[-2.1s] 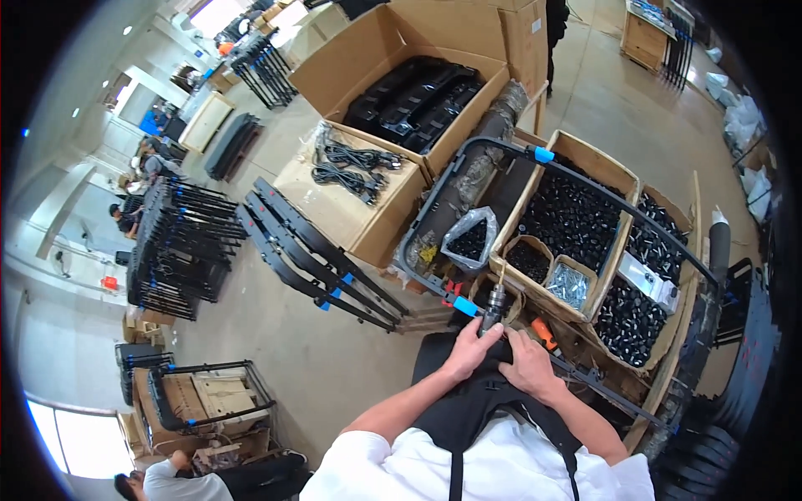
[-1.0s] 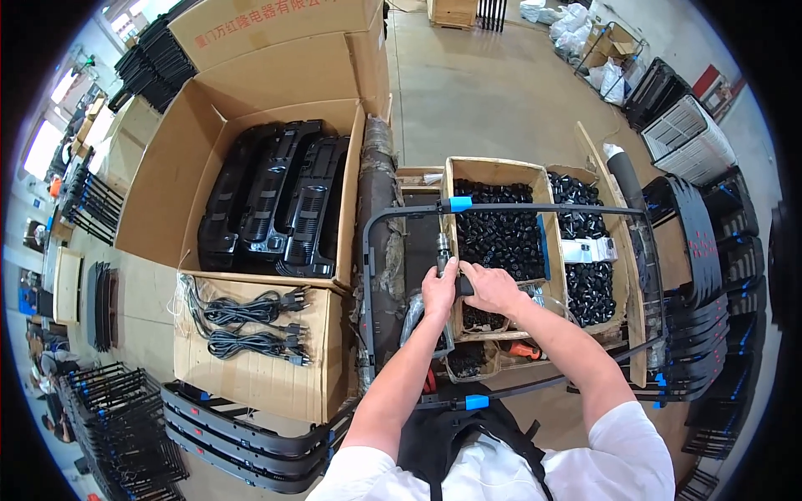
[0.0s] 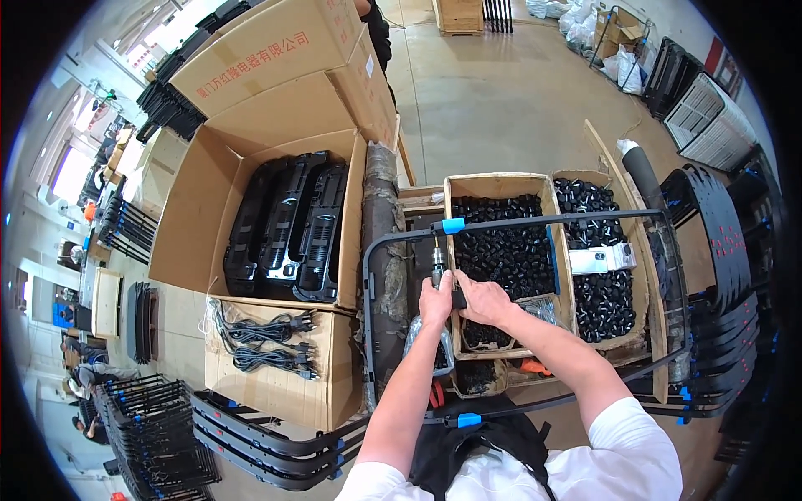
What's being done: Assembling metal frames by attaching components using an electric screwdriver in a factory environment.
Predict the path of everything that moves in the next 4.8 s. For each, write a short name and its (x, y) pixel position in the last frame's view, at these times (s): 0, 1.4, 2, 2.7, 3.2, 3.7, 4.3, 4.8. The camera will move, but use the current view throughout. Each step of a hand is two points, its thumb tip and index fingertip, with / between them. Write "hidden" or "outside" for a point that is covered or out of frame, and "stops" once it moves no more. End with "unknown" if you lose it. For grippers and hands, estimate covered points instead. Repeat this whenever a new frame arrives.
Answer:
black electric drill: (440, 272) (445, 281) (455, 276) (446, 272) (454, 262) (457, 260) (453, 266) (450, 281)
left hand: (447, 273)/(438, 283) (456, 278)/(439, 289) (469, 274)/(446, 285) (462, 273)/(437, 281) (470, 266)/(446, 272) (470, 263)/(444, 268) (465, 272)/(438, 275) (463, 283)/(435, 288)
right hand: (459, 311)/(460, 273) (469, 320)/(466, 300) (481, 316)/(481, 291) (473, 313)/(473, 286) (477, 308)/(475, 271) (479, 305)/(475, 280) (474, 313)/(470, 289) (473, 325)/(469, 301)

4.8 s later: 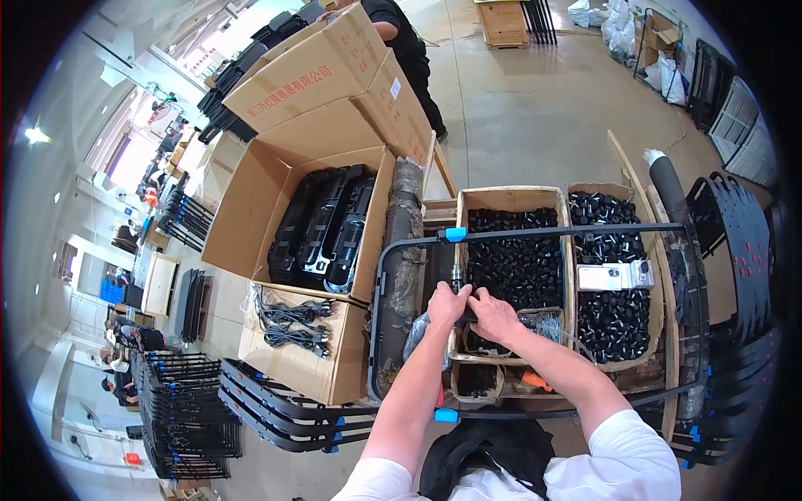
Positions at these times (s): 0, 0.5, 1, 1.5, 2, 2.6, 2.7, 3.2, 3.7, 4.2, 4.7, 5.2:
black electric drill: (459, 284) (478, 359) (445, 446) (447, 430) (445, 422) (444, 418) (443, 419) (442, 425) (452, 432) (456, 428) (457, 423) (457, 421)
left hand: (471, 287)/(447, 291) (477, 379)/(470, 375) (451, 455)/(448, 453) (451, 435)/(451, 437) (451, 428)/(449, 431) (451, 423)/(446, 423) (450, 424)/(446, 424) (449, 430)/(446, 431) (458, 438)/(454, 439) (463, 435)/(460, 436) (464, 429)/(459, 428) (465, 427)/(459, 425)
right hand: (475, 327)/(473, 304) (480, 419)/(479, 388) (452, 482)/(454, 463) (453, 468)/(459, 446) (453, 464)/(460, 441) (453, 459)/(454, 442) (452, 460)/(452, 446) (451, 465)/(451, 451) (457, 471)/(461, 453) (461, 468)/(471, 444) (462, 465)/(472, 435) (465, 462)/(467, 447)

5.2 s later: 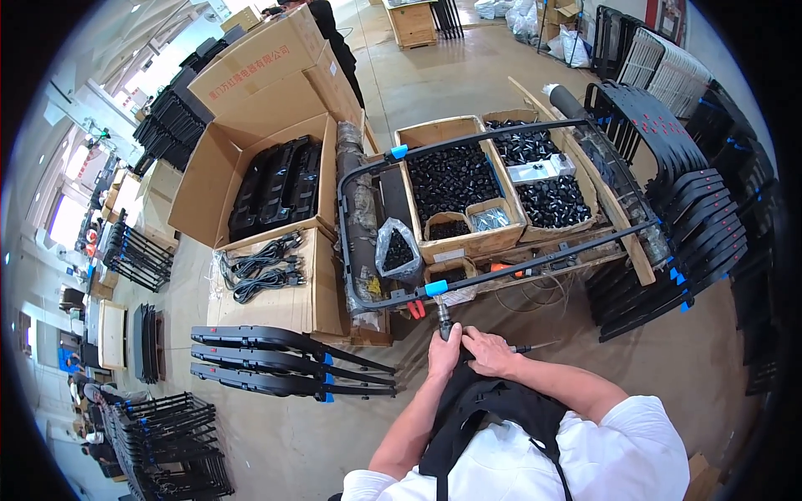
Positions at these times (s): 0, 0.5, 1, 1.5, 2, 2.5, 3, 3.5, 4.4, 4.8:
black electric drill: (446, 327) (449, 332) (459, 355) (558, 298) (578, 264) (580, 243) hidden hidden hidden hidden
black threaded leveling foot: hidden hidden hidden hidden hidden (525, 220) (546, 157) (567, 116) (581, 125) (576, 121)
black threaded leveling foot: hidden hidden hidden hidden hidden hidden (534, 225) (594, 223) (624, 235) (650, 233)
left hand: (457, 325)/(450, 333) (459, 330)/(452, 338) (465, 349)/(465, 360) (526, 303)/(526, 301) (535, 228)/(529, 222) (530, 229)/(524, 223) (547, 159)/(543, 157) (569, 116)/(565, 113) (584, 130)/(584, 123) (573, 120)/(579, 118)
right hand: (472, 361)/(467, 343) (472, 368)/(468, 348) (481, 384)/(478, 364) (562, 317)/(569, 297) (589, 272)/(595, 258) (592, 269)/(591, 273) (536, 231)/(535, 233) (592, 224)/(586, 223) (624, 238)/(623, 233) (649, 238)/(652, 231)

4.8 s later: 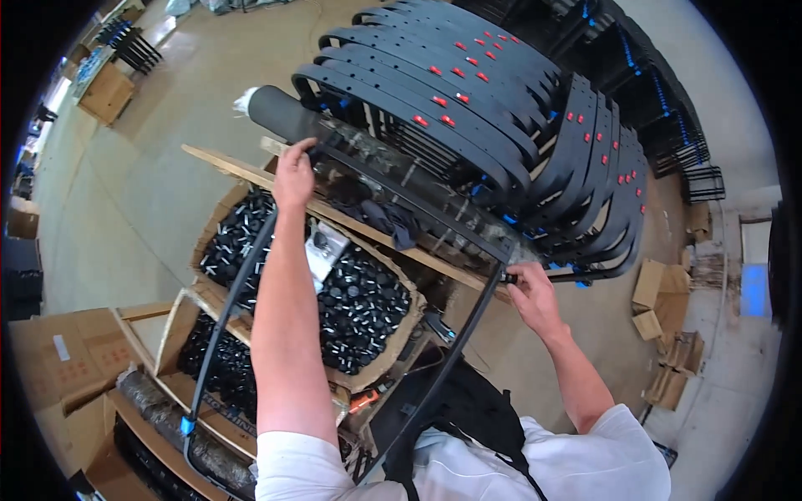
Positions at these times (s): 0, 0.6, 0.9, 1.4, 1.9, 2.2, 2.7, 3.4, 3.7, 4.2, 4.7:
black metal frame with blue clips: (234, 294) (234, 294) (234, 294) (234, 294) (234, 294) (234, 294) (234, 294) (234, 294) (234, 294) (233, 320) (231, 323)
left hand: (304, 153)/(312, 140) (314, 153)/(314, 144) (317, 154)/(315, 143) (318, 154)/(316, 143) (319, 151)/(319, 143) (322, 153)/(319, 143) (319, 150)/(317, 137) (337, 155)/(298, 138) (337, 148)/(295, 138) (303, 141)/(268, 125) (339, 147)/(318, 152)
right hand: (512, 290)/(512, 273) (514, 286)/(509, 271) (505, 275)/(511, 260) (505, 280)/(520, 265) (501, 267)/(518, 257) (506, 277)/(522, 265) (527, 291)/(534, 275) (533, 282)/(533, 277) (530, 283)/(532, 276) (514, 278)/(518, 272) (508, 274)/(522, 273)

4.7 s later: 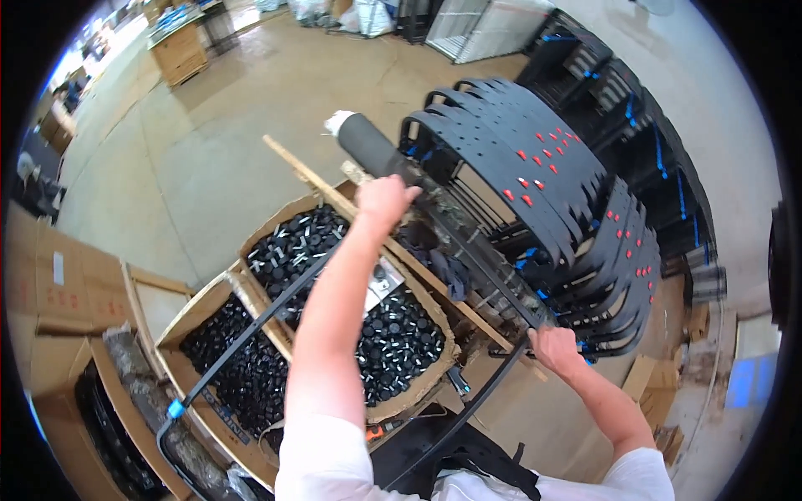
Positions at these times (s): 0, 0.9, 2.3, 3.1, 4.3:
black metal frame with blue clips: (257, 323) (251, 330) (239, 345) (230, 351) (235, 374)
left hand: (412, 191)/(389, 190) (332, 189)/(326, 188) (293, 217)/(286, 215) (362, 442)/(357, 430) (418, 466)/(407, 453)
right hand: (530, 338)/(541, 339) (531, 334)/(544, 340) (529, 328)/(541, 332) (386, 387)/(375, 380) (336, 353)/(320, 341)

